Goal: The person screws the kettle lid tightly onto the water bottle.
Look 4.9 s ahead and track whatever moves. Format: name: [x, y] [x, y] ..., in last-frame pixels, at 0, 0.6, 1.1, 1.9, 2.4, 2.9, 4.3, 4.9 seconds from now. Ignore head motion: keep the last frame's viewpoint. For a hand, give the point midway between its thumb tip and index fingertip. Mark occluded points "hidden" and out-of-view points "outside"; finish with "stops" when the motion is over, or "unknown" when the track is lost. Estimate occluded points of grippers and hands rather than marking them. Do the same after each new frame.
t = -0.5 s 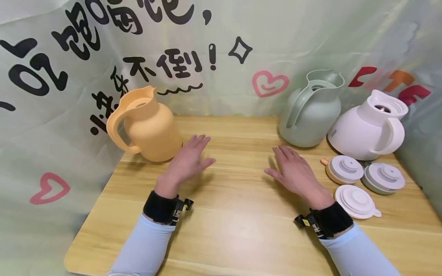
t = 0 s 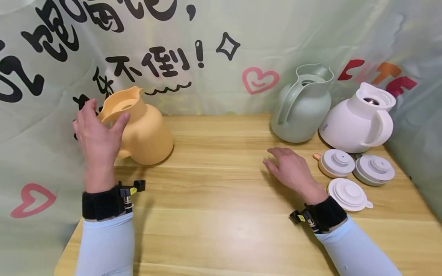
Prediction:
orange thermos jug: [142, 132] [157, 132] [209, 142] [227, 148] [227, 148] [227, 149] [245, 151] [246, 152]
orange lid with white underside: [337, 163] [337, 163] [337, 163] [330, 160] [305, 158] [298, 157] [236, 91] [226, 113]
left hand: [114, 106] [133, 114] [190, 122] [211, 127] [212, 128] [210, 128] [245, 149] [248, 150]
right hand: [271, 155] [278, 153] [309, 144] [339, 163] [318, 157] [306, 158] [249, 93] [239, 119]

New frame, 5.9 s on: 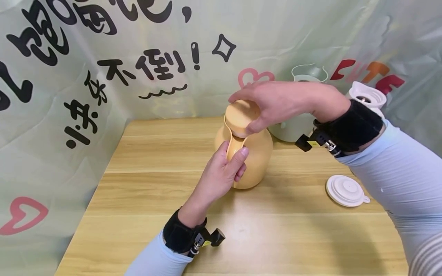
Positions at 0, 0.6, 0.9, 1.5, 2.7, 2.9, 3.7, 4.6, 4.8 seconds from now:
right hand: [241, 116] [238, 108] [239, 114] [240, 106] [246, 110] [244, 106] [246, 106] [243, 107] [240, 116]

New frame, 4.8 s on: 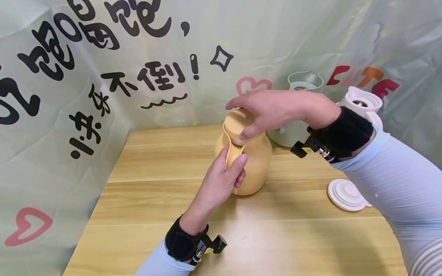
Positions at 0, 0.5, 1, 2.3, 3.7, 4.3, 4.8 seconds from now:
right hand: [237, 123] [235, 121] [238, 118] [236, 122] [239, 129] [236, 129] [243, 130]

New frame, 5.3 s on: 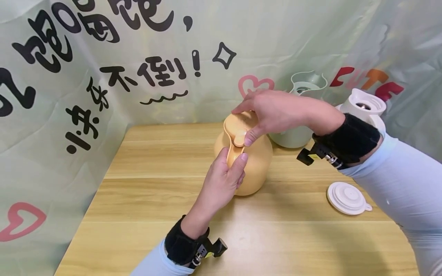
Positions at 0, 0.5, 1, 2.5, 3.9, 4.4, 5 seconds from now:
orange thermos jug: [247, 161] [247, 161] [240, 157] [136, 130] [130, 127] stops
orange lid with white underside: [240, 126] [240, 126] [234, 122] [115, 98] [109, 96] stops
green thermos jug: [293, 135] [293, 135] [293, 135] [293, 135] [293, 135] [293, 135] [299, 111]
left hand: [249, 158] [250, 158] [231, 150] [109, 125] [155, 137] [222, 153] [228, 154]
right hand: [243, 129] [243, 128] [242, 119] [261, 156] [279, 151] [285, 121] [284, 123]

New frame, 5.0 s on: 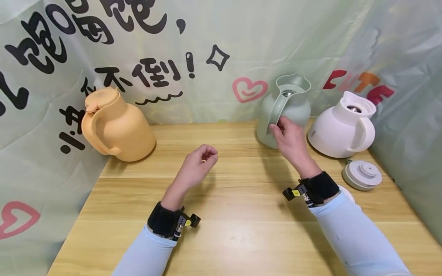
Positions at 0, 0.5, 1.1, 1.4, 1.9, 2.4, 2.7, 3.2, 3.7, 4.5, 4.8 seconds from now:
green thermos jug: [285, 115] [259, 130] [232, 143] [232, 142] [231, 144] [225, 145] [224, 146] [224, 145] [224, 146] [219, 147] [216, 147]
green lid with white underside: [363, 175] [363, 175] [363, 175] [363, 175] [363, 175] [363, 175] [357, 172] [345, 169] [321, 153] [270, 116] [258, 114]
left hand: [220, 155] [229, 151] [238, 153] [243, 157] [240, 161] [234, 164] stops
right hand: [276, 125] [253, 147] [232, 170] [237, 172] [304, 152] [369, 165] [372, 173] [358, 170] [328, 156] [280, 115] [268, 111]

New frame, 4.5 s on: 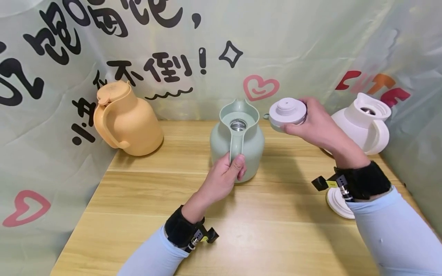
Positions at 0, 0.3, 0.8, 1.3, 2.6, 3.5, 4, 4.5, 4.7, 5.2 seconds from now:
green lid with white underside: [287, 114] [276, 111] [264, 95] [236, 110] [236, 114] stops
right hand: [294, 114] [282, 110] [270, 87] [235, 109] [235, 117] [241, 106] [235, 111] [237, 105] [235, 110] [241, 109]

